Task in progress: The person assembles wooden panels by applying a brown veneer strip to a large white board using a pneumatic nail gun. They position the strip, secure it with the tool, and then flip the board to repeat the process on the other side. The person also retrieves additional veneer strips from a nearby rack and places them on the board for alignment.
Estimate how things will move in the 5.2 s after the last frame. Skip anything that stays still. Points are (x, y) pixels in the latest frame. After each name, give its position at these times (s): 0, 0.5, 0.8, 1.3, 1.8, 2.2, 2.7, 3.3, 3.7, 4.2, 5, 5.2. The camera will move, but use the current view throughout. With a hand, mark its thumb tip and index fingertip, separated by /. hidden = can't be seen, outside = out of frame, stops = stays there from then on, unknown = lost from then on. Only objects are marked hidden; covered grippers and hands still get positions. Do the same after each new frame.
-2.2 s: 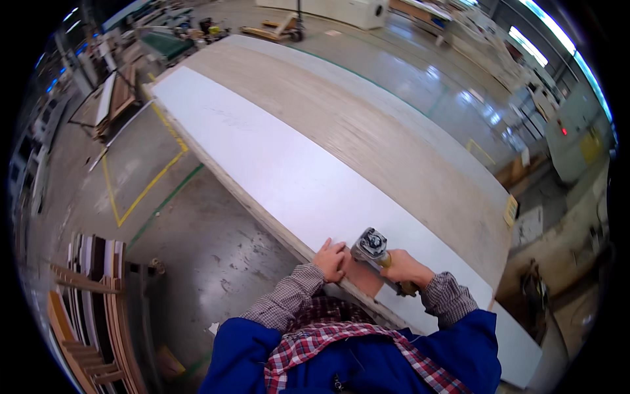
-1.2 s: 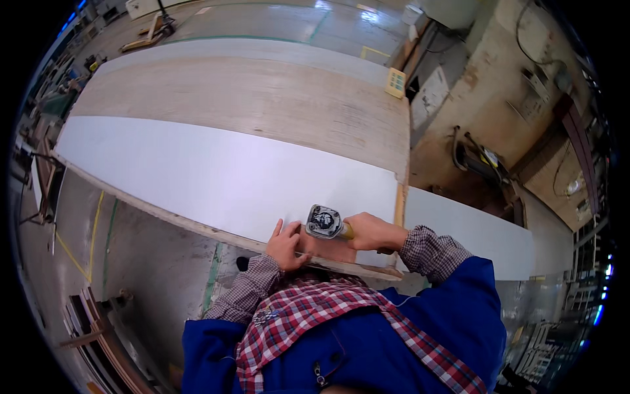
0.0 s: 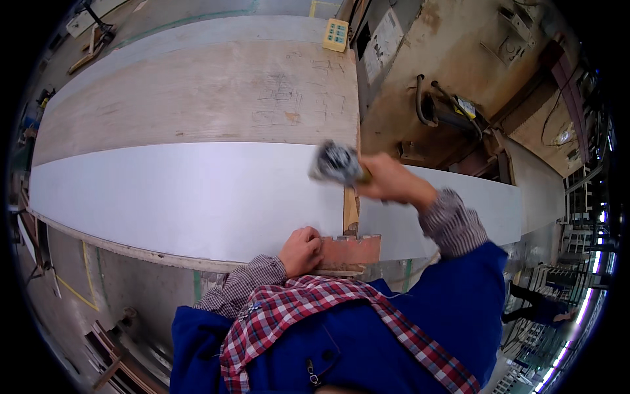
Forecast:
pneumatic nail gun: (341, 165) (291, 81) (298, 86) stops
small reddish rectangular block: (350, 250) (278, 162) (247, 124) (249, 114) (249, 114) (249, 114) (249, 114) (249, 114) (249, 114) (249, 114) (249, 114) hidden
long white-faced panel with brown back: (177, 199) (177, 199) (177, 199) (162, 191) (148, 185) (128, 193) (101, 195) (73, 202) (140, 167) (253, 166) (79, 199) (81, 191)
left hand: (320, 256)/(315, 251) (253, 193)/(239, 194) (223, 134)/(215, 134) (275, 155)/(261, 143) (286, 149)/(265, 150) (288, 166)/(276, 149) (166, 236)/(164, 221) (123, 209)/(130, 201) (101, 177)/(86, 162) (110, 168)/(91, 154) (340, 189)/(301, 107) (222, 257)/(185, 213)
right hand: (356, 186)/(352, 169) (297, 102)/(297, 80) (342, 131)/(347, 112) (321, 245)/(344, 245) (335, 235)/(351, 245) (354, 226)/(361, 231) (365, 217)/(361, 224) (399, 205)/(422, 221) (174, 192)/(201, 170) (275, 204)/(317, 169) (389, 187)/(403, 133) (355, 175)/(375, 124)

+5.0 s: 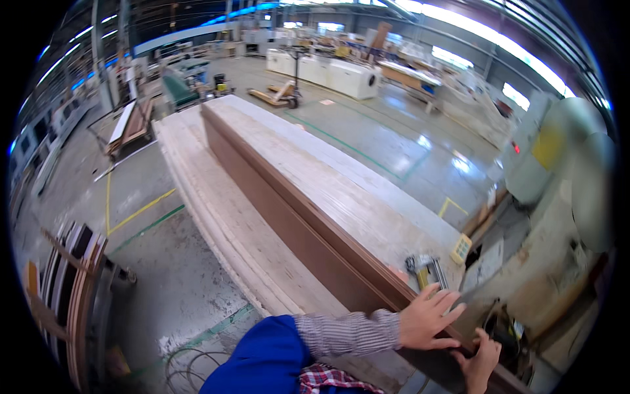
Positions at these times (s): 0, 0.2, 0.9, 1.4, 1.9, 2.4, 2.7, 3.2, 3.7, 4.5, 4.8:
long white-faced panel with brown back: (330, 256) (320, 244) (326, 231) hidden hidden hidden hidden hidden hidden hidden hidden
left hand: (455, 340)/(460, 305) (391, 347)/(396, 319) (190, 307)/(186, 300) (165, 276)/(163, 276) (141, 251)/(139, 257) (127, 198)/(126, 203) (130, 167)/(131, 169) (118, 170)/(118, 173) (130, 129)/(130, 131) (125, 107)/(124, 110) (124, 110)/(119, 113)
right hand: (455, 358)/(478, 331) (447, 344)/(470, 323) (343, 219)/(370, 201) (247, 181)/(250, 169) (152, 195)/(157, 194) (150, 178)/(154, 179) (150, 164)/(154, 167) (131, 144)/(133, 146) (145, 128)/(147, 128) (145, 104)/(146, 105) (148, 102)/(148, 102)

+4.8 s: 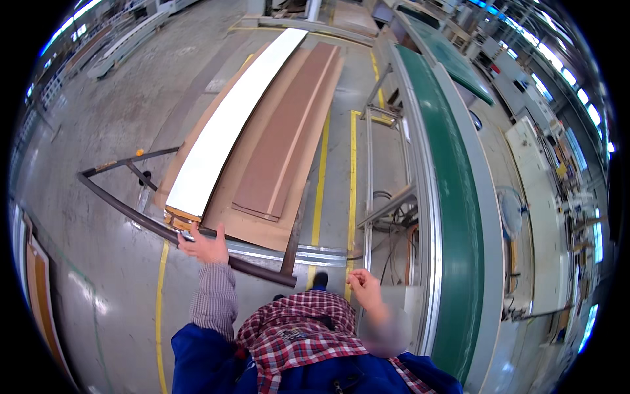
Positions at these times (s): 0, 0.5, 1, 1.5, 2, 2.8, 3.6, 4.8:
long brown panel with light groove: (286, 128) (286, 128) (288, 152) (287, 153) (286, 141) (276, 137) (245, 201) (252, 184)
left hand: (216, 228)/(191, 227) (204, 257)/(180, 260) (208, 267)/(181, 266) (211, 265)/(184, 269) (209, 259)/(193, 258) (182, 251)/(189, 241) (150, 297)/(161, 282) (151, 312)/(145, 297)
right hand: (349, 275)/(349, 273) (282, 198)/(282, 202) (280, 223)/(283, 227) (280, 207)/(281, 216) (292, 184)/(291, 199) (304, 200)/(296, 215) (256, 326)/(266, 336) (210, 351)/(232, 357)

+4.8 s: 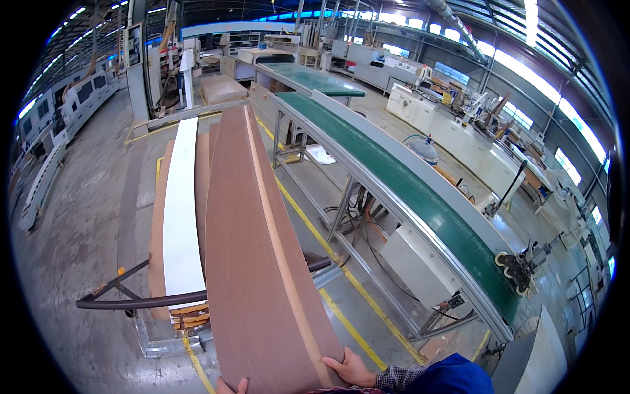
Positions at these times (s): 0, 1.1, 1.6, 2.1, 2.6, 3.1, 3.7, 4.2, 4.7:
long brown panel with light groove: (251, 231) (286, 251) (389, 281) (404, 265) (389, 202) (410, 181) (422, 196) (436, 228) (481, 276)
left hand: (245, 381)/(227, 377) (244, 375)/(237, 370) (366, 374)/(354, 377) (404, 336)/(401, 345) (392, 237)/(374, 240) (380, 186)/(365, 186) (395, 198)/(385, 194) (405, 209)/(399, 204) (437, 289)/(439, 284)
right hand: (323, 360)/(339, 357) (332, 375)/(342, 369) (421, 387)/(402, 386) (446, 372)/(438, 373) (463, 296)/(459, 301) (458, 261)/(470, 267) (453, 282)/(465, 285) (427, 301)/(437, 304) (411, 349)/(412, 353)

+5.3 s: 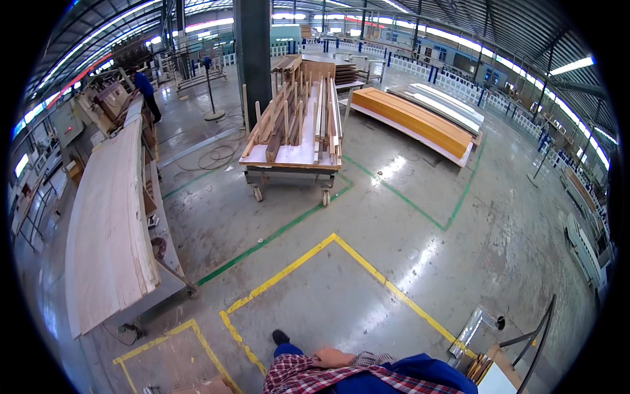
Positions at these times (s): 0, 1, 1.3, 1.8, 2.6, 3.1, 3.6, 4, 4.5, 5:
long thin brown veneer strip: hidden hidden hidden hidden (293, 137) (288, 115) (283, 108) (275, 119) (253, 168) (248, 156)
left hand: (256, 371)/(255, 372) (248, 276)/(246, 280) (243, 276)/(241, 279) (228, 231)/(227, 233) (251, 196)/(250, 202) (257, 180)/(255, 188) (270, 149)/(266, 156) (262, 150)/(258, 160) (250, 179)/(245, 190) (248, 200)/(240, 211)
right hand: (313, 364)/(314, 357) (318, 217)/(323, 217) (297, 183)/(299, 183) (292, 170)/(294, 173) (284, 170)/(283, 171) (279, 141)/(280, 146) (273, 148)/(272, 153) (283, 126)/(280, 130) (270, 113)/(267, 108) (255, 89)/(258, 93)

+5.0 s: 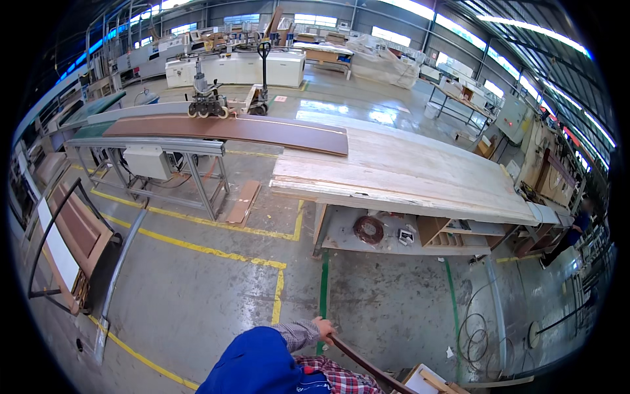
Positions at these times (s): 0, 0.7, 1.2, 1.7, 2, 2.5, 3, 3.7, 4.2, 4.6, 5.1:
long thin brown veneer strip: (379, 374) (490, 292) (353, 167) (322, 199) (336, 202) (342, 198) (355, 194) (370, 202) (354, 209) (355, 203) (356, 201)
left hand: (331, 348)/(331, 334) (343, 322)/(336, 317) (353, 232)/(352, 230) (254, 177)/(268, 177) (306, 191)/(311, 194) (344, 196)/(346, 206) (283, 183)/(287, 187) (324, 197)/(325, 200) (351, 198)/(348, 201) (333, 204)/(330, 194) (334, 203)/(330, 194)
right hand: outside (446, 293)/(450, 300) (414, 236)/(419, 236) (404, 226)/(403, 222) (403, 210)/(401, 201) (386, 203)/(384, 198) (397, 202)/(397, 199) (404, 209)/(404, 199) (391, 212)/(394, 205) (392, 212)/(394, 204) (393, 207)/(395, 200)

